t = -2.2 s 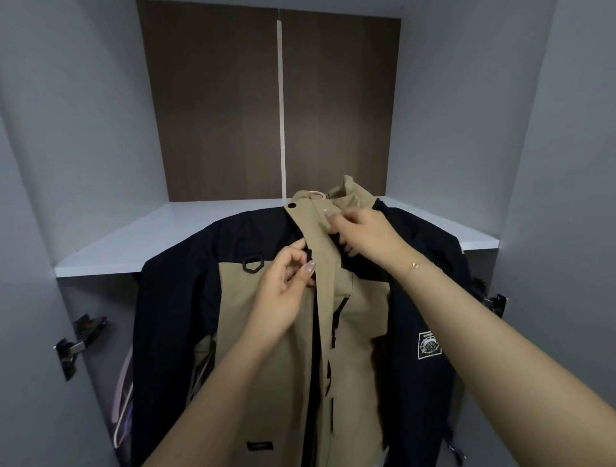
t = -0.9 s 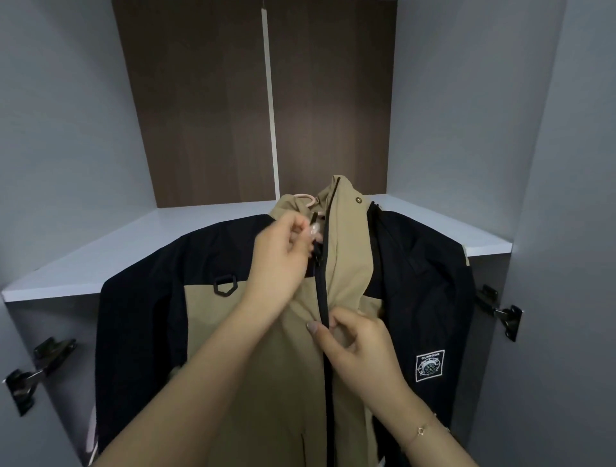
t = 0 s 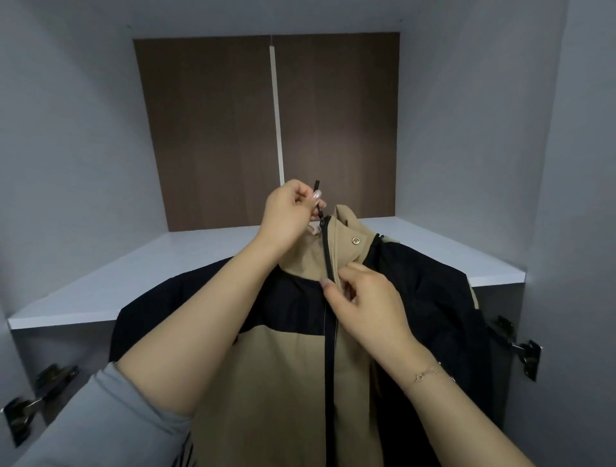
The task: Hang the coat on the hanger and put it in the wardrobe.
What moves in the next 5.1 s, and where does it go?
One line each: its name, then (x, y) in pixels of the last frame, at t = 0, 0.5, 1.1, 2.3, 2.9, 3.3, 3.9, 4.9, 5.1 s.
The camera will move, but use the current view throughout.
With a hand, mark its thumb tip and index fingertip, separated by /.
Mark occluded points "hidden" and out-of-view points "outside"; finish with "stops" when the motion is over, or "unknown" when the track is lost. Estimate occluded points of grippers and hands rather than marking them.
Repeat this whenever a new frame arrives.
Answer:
tan and black coat: (318, 380) (321, 372) outside outside outside (451, 456) (418, 407) outside outside
pink plastic hanger: (303, 232) (304, 230) (297, 440) outside (434, 412) (427, 334) (427, 318) outside hidden
left hand: (314, 191)/(317, 198) (278, 252)/(261, 275) (238, 402)/(249, 418) outside (378, 399)/(362, 369) (358, 367)/(353, 354) (359, 405)/(366, 389) unknown
right hand: (323, 279)/(350, 302) (310, 231)/(326, 199) (309, 331)/(338, 383) outside (455, 423)/(467, 457) (440, 346)/(445, 364) (437, 358)/(437, 339) unknown

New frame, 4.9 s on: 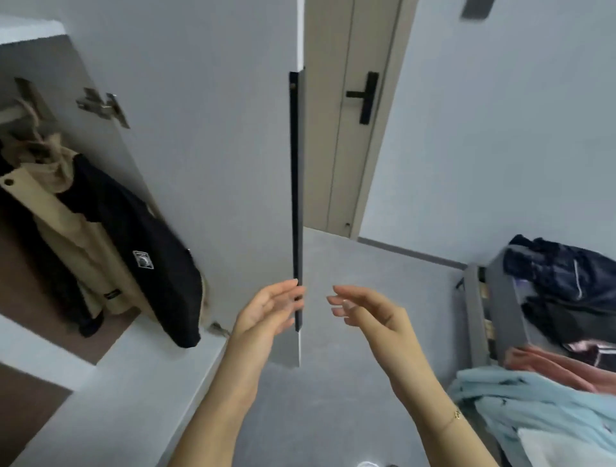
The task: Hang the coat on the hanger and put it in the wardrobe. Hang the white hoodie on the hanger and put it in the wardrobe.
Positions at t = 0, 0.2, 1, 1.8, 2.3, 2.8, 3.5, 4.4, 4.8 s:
left hand: (289, 302)/(299, 284) (413, 320)/(426, 306) outside outside outside outside outside outside outside
right hand: (345, 303)/(333, 293) (468, 338)/(457, 322) outside outside outside outside outside outside outside

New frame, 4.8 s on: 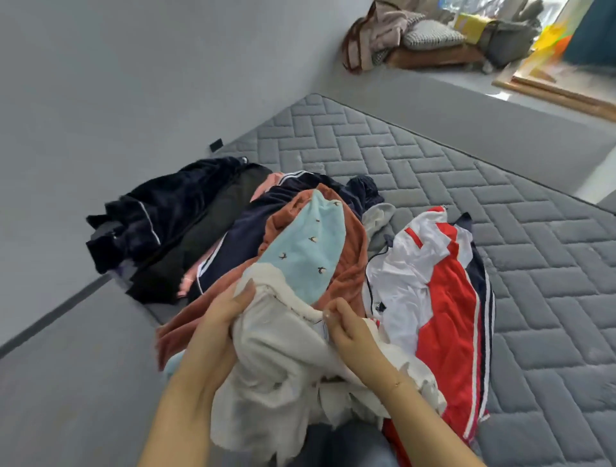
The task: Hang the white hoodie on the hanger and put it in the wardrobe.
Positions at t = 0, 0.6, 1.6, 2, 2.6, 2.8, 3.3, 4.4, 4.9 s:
right hand: (327, 313)/(325, 323) outside unknown

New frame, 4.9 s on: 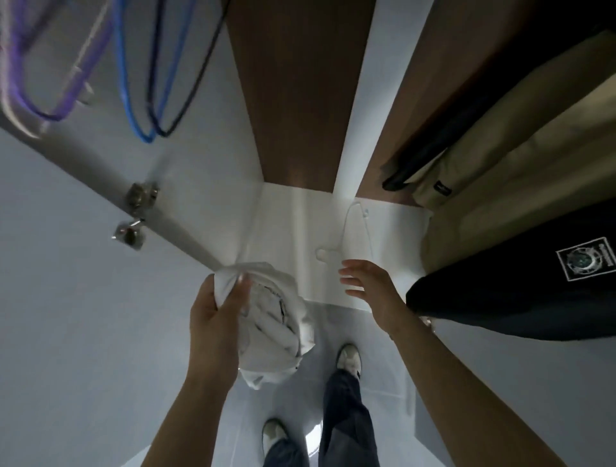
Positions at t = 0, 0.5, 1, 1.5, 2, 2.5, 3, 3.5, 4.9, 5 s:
white hoodie with red stripes: (271, 323) (311, 288) (306, 280) (302, 280) (305, 309) outside hidden hidden hidden hidden
white wire hanger: (356, 246) (356, 246) (346, 245) (344, 256) (353, 295) outside hidden hidden hidden hidden
left hand: (248, 276)/(250, 278) (286, 273)/(284, 268) (279, 266)/(278, 263) (280, 272)/(282, 266) (285, 292)/(288, 290) (111, 413)/(134, 395) unknown
right hand: (350, 273)/(342, 265) (353, 282)/(348, 277) (339, 251)/(337, 244) (335, 259)/(337, 257) (335, 279)/(343, 282) (321, 374)/(320, 377) unknown

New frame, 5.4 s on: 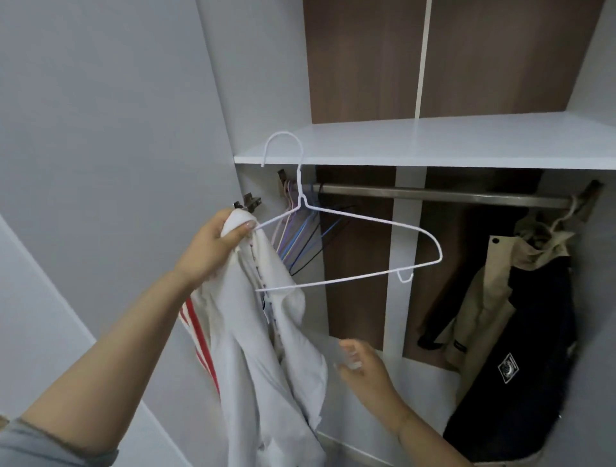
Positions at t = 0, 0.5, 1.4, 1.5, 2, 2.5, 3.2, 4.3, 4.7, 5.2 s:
white hoodie with red stripes: (260, 347) (255, 357) (331, 354) (337, 352) (337, 248) (369, 218) (423, 135) (416, 212) (421, 208) (421, 208)
white wire hanger: (313, 241) (268, 231) (341, 275) (348, 269) (351, 185) (367, 105) (442, 26) (413, 103) (413, 103) hidden
left hand: (251, 221)/(250, 224) (201, 221)/(202, 231) (288, 264)/(275, 263) (294, 258)/(283, 252) (303, 178)/(292, 182) (319, 120)/(314, 110) (414, 9)/(395, 27) (404, 132)/(404, 138) (389, 220)/(398, 212) (406, 323)/(409, 327)
right hand: (337, 364)/(335, 347) (333, 330)/(330, 335) (387, 279)/(389, 241) (396, 280)/(387, 268) (385, 190)/(386, 192) (403, 116)/(417, 127) outside/(472, 0) (434, 138)/(444, 145) (430, 217)/(427, 201) (438, 318)/(425, 324)

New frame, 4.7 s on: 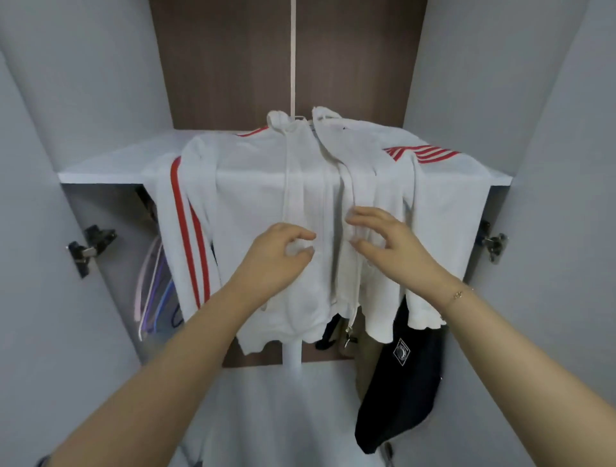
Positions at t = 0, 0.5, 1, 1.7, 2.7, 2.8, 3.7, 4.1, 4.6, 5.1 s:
white hoodie with red stripes: (318, 226) (318, 226) (318, 226) (322, 256) (310, 247) (311, 246) (316, 255) (317, 257) (315, 252) (308, 259)
left hand: (311, 246)/(317, 235) (328, 346)/(330, 348) (310, 314)/(312, 325) (325, 412)/(329, 407) (256, 401)/(267, 377) (265, 394)/(272, 372) (325, 393)/(329, 384) (339, 405)/(335, 416) (323, 415)/(315, 431) (313, 433)/(296, 449)
right hand: (351, 238)/(343, 221) (357, 332)/(346, 341) (347, 310)/(331, 317) (362, 392)/(352, 380) (349, 351)/(334, 346) (350, 356)/(332, 346) (347, 415)/(346, 423) (354, 414)/(351, 419) (340, 431)/outside (365, 262)/(368, 278)

